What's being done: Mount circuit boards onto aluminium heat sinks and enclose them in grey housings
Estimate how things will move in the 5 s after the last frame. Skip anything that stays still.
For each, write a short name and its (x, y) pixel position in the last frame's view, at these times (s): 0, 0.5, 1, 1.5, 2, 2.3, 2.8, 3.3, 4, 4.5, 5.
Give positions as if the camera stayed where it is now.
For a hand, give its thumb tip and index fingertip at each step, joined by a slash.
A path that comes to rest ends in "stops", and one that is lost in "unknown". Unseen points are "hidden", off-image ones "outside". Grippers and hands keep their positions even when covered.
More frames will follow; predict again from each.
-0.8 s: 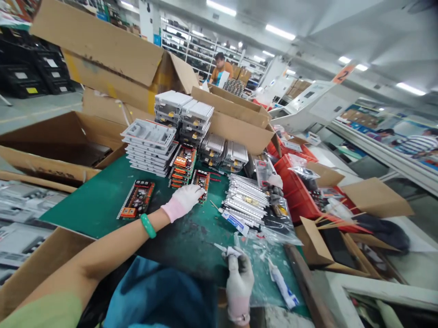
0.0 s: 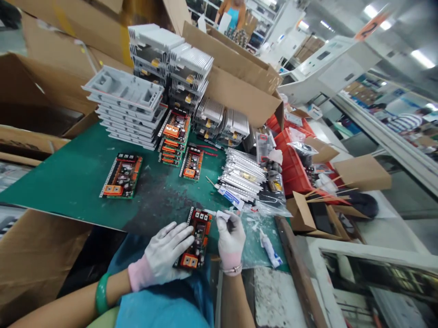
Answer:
small white glue tube: (222, 215) (211, 215) (222, 222) (205, 234) (211, 239) (215, 241) (200, 258) (211, 270) (178, 278) (228, 260) (230, 223)
left hand: (192, 272)/(195, 239) (191, 268)/(194, 243) (190, 264)/(194, 243) (193, 267)/(195, 242) (192, 262)/(192, 242) (194, 267)/(195, 242) (194, 267)/(196, 242) (195, 267)/(196, 241) (186, 253)/(195, 241) (195, 273)/(197, 250) (190, 267)/(191, 255)
right hand: (222, 218)/(223, 216) (210, 216)/(208, 214) (219, 222)/(219, 220) (202, 239)/(201, 237) (186, 231)/(183, 230) (213, 242)/(214, 239) (197, 260)/(198, 257) (209, 273)/(209, 270) (179, 281)/(174, 282) (229, 258)/(229, 260) (229, 222)/(228, 221)

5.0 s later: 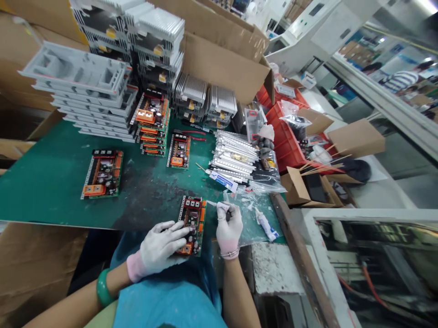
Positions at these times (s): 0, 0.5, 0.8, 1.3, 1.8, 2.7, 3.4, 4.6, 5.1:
small white glue tube: (222, 207) (221, 210) (219, 212) (220, 219) (220, 226) (218, 236) (228, 243) (220, 211) (213, 207)
orange and black circuit board: (191, 225) (192, 225) (191, 225) (192, 226) (191, 225) (192, 226) (182, 225) (97, 170) (97, 170)
orange and black circuit board: (179, 149) (179, 149) (179, 149) (179, 149) (179, 149) (179, 149) (179, 149) (178, 180) (184, 230)
left hand: (186, 254)/(186, 243) (187, 255)/(185, 243) (187, 255)/(185, 243) (187, 255)/(186, 244) (188, 255)/(185, 244) (188, 254)/(187, 243) (177, 257)/(176, 243) (180, 196)/(182, 194) (180, 258)/(180, 231)
right hand: (221, 206)/(220, 205) (219, 210)/(219, 209) (217, 214)/(217, 211) (219, 220)/(218, 218) (219, 226)/(218, 225) (217, 236)/(216, 234) (224, 244)/(226, 242) (222, 212)/(222, 209) (215, 208)/(212, 209)

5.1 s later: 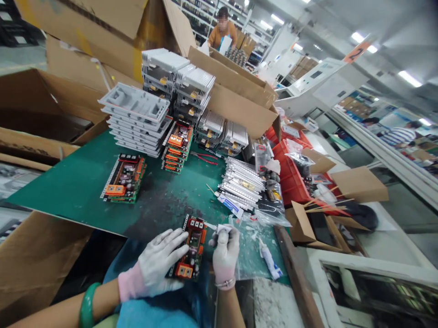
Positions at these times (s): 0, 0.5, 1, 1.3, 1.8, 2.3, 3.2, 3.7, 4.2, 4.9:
small white glue tube: (222, 228) (207, 221) (214, 222) (218, 226) (213, 234) (210, 241) (203, 245) (195, 265) (208, 275) (174, 294)
left hand: (183, 277)/(188, 247) (184, 273)/(189, 250) (185, 272)/(189, 250) (185, 272)/(189, 250) (185, 273)/(189, 250) (186, 274)/(189, 249) (186, 274)/(191, 248) (188, 275)/(190, 249) (189, 278)/(191, 248) (185, 267)/(190, 248)
right hand: (224, 229)/(220, 230) (205, 220)/(205, 220) (212, 223)/(211, 224) (217, 227)/(216, 228) (212, 235)/(210, 232) (210, 243)/(208, 240) (203, 247)/(202, 245) (192, 266)/(193, 264) (206, 277)/(206, 274) (175, 300)/(173, 297)

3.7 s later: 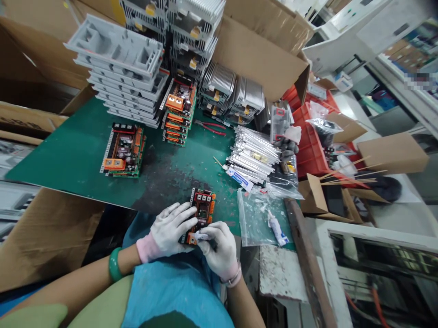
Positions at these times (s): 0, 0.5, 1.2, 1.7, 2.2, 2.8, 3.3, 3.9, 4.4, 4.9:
small white glue tube: (203, 236) (216, 245) (183, 261) (209, 256) (235, 202) (231, 204) (231, 205) (231, 208) (229, 218) (227, 222)
left hand: (196, 243)/(197, 220) (197, 245)/(197, 220) (193, 236)/(197, 220) (198, 248)/(199, 224) (193, 242)/(193, 231) stops
right hand: (199, 238)/(200, 235) (214, 247)/(213, 244) (185, 267)/(182, 263) (206, 259)/(207, 258) (233, 202)/(232, 200) (230, 205)/(228, 204) (230, 205)/(228, 204) (229, 208)/(228, 207) (228, 218)/(226, 218) (226, 222)/(225, 222)

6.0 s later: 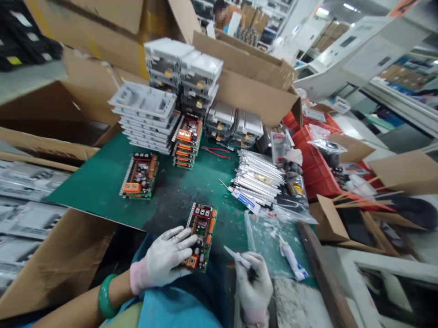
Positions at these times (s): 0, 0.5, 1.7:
small white glue tube: (241, 260) (236, 226) (246, 227)
orange and black circuit board: (198, 237) (133, 170) (137, 166)
orange and black circuit board: (188, 130) (188, 130) (204, 223)
left hand: (192, 266)/(192, 253) (133, 189)/(131, 175) (202, 248)/(206, 239)
right hand: (238, 260)/(238, 260) (232, 227)/(232, 226) (255, 226)/(247, 223)

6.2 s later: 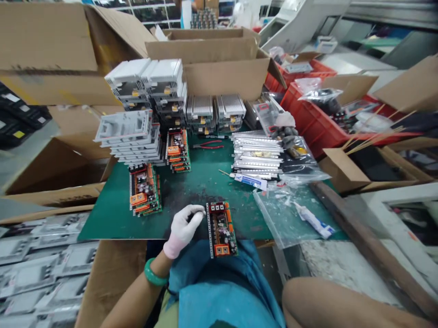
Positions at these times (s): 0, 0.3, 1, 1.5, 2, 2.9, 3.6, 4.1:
small white glue tube: hidden hidden (230, 203) (218, 206) (234, 206) (233, 226) (204, 224) (242, 237)
left hand: (200, 212)/(203, 211) (221, 255)/(215, 237) (228, 262)/(220, 234) stops

